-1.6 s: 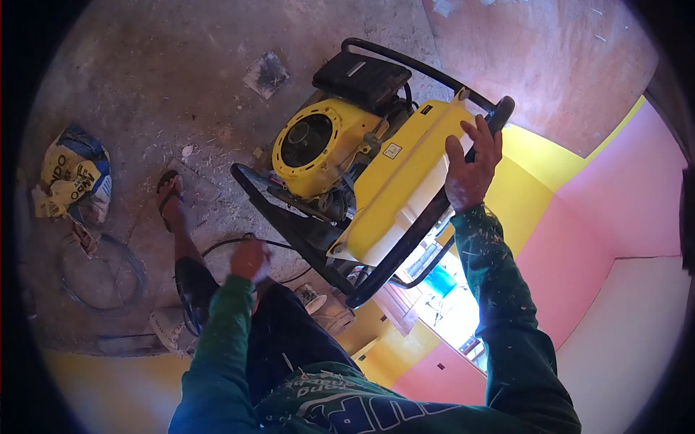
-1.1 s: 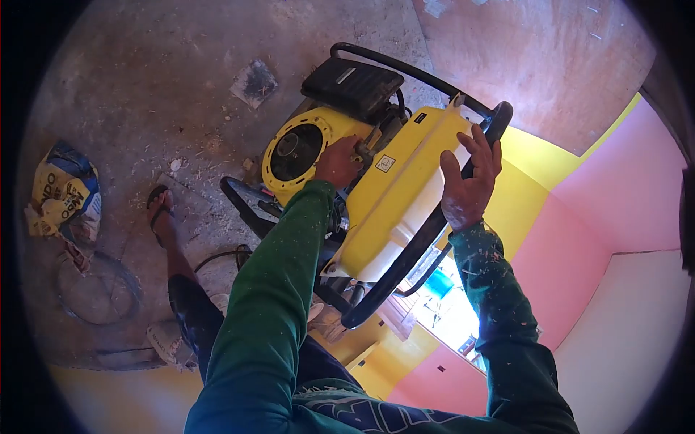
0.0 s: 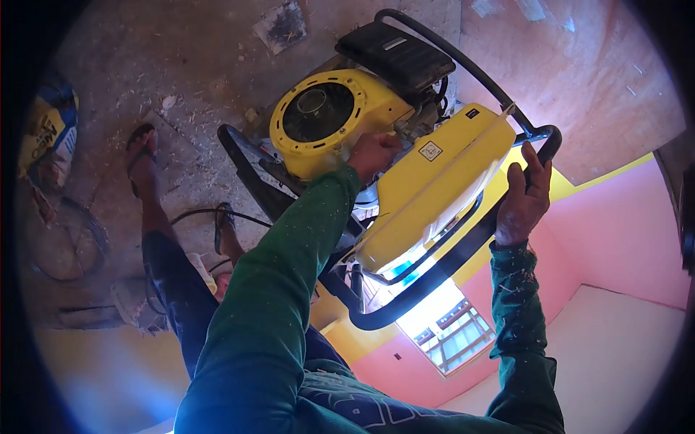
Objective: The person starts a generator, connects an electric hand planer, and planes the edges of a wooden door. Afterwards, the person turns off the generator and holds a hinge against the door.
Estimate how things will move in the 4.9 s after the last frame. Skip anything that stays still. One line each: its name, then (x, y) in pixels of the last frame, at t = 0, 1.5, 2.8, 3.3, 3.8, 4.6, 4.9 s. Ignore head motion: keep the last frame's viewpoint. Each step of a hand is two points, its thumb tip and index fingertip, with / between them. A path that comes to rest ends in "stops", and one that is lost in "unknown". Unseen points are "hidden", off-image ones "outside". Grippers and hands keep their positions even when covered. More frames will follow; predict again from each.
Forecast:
left hand: (400, 153)/(400, 146) (404, 147)/(400, 151) (432, 381)/(426, 369) (417, 419)/(409, 423) (403, 323)/(399, 319) (399, 282)/(399, 275) (380, 294)/(380, 289)
right hand: (514, 168)/(525, 146) (521, 168)/(530, 150) (291, 339)/(290, 333) (272, 365)/(266, 360) (298, 338)/(294, 335) (327, 341)/(320, 341) (312, 347)/(308, 350)

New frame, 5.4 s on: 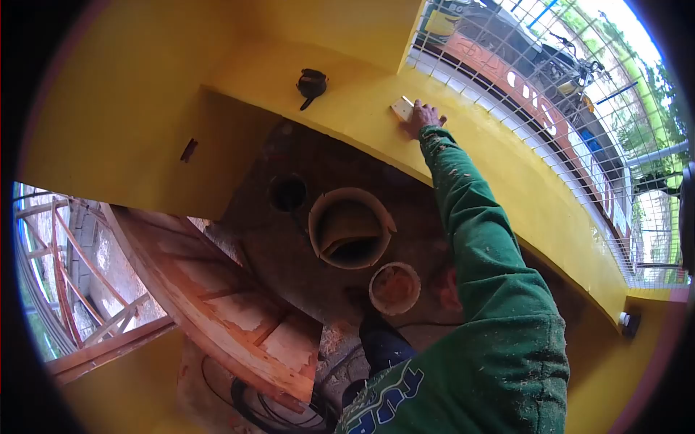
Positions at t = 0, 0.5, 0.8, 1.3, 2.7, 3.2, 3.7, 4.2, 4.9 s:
brass door hinge: (403, 110) (414, 100) (411, 97) (197, 281) (108, 336) (90, 311) (75, 281) (74, 247) (67, 246)
yellow pencil: hidden hidden hidden (224, 325) hidden hidden hidden (75, 241) (68, 235)
left hand: (301, 400)/(305, 403) (305, 432)/(310, 433) (311, 431)/(315, 432) (220, 423)/(222, 418) (158, 402)/(163, 401) (109, 337)/(112, 334) (104, 326)/(110, 326) (68, 272)/(73, 271) (64, 243)/(68, 240)
right hand: (402, 125)/(417, 106) (416, 112)/(428, 117) (411, 104)/(420, 103) (214, 305)/(212, 280) (104, 328)/(107, 332) (89, 305)/(90, 310) (75, 275)/(76, 279) (74, 245)/(76, 250) (66, 244)/(68, 243)

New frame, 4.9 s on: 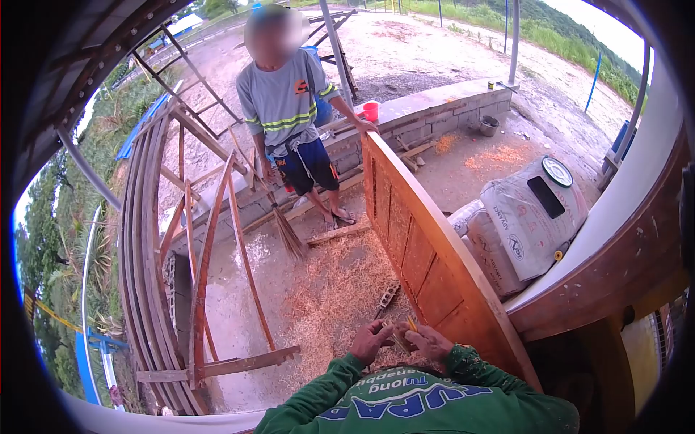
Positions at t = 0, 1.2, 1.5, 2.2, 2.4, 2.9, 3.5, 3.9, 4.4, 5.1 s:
brass door hinge: (399, 336) (322, 364) (322, 361) (321, 361) (321, 360) (333, 351) (344, 339) (344, 337) (351, 346) (360, 353)
yellow pencil: (412, 324) (400, 331) (429, 309) (483, 256) (531, 222) (357, 346) (356, 347) (360, 341) (367, 340) (385, 339)
left hand: (390, 327)/(395, 325) (310, 346)/(320, 351) (311, 344)/(320, 350) (305, 344)/(323, 348) (308, 342)/(324, 347) (322, 338)/(333, 337) (344, 333)/(351, 334) (346, 339)/(351, 334) (335, 340)/(343, 327) (358, 345)/(362, 343)
right hand: (407, 337)/(398, 332) (401, 340)/(398, 323) (401, 345)/(404, 328) (481, 257)/(484, 253) (524, 220)/(521, 222) (343, 361)/(350, 355) (348, 357)/(350, 346) (346, 352)/(344, 334) (357, 351)/(351, 343) (373, 340)/(369, 345)

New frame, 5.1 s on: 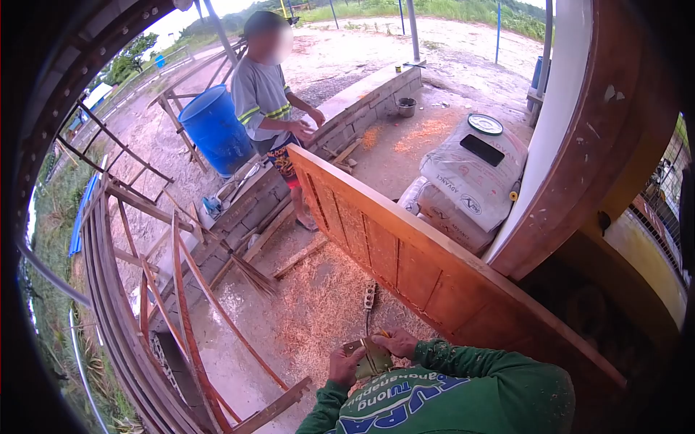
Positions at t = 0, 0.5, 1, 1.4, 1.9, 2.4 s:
brass door hinge: (369, 356) (387, 345) (390, 322) (355, 315) (288, 286) (270, 233)
yellow pencil: (386, 334) (395, 319) (404, 303) (363, 300) (299, 278) (279, 226)
left hand: (364, 349)/(366, 345) (386, 346)/(386, 338) (386, 335)/(391, 318) (318, 358)/(316, 348) (294, 296)/(290, 279) (274, 244)/(271, 231)
right hand: (375, 339)/(374, 346) (398, 329)/(395, 349) (400, 310)/(394, 309) (355, 306)/(354, 304) (293, 286)/(291, 282) (274, 229)/(277, 231)

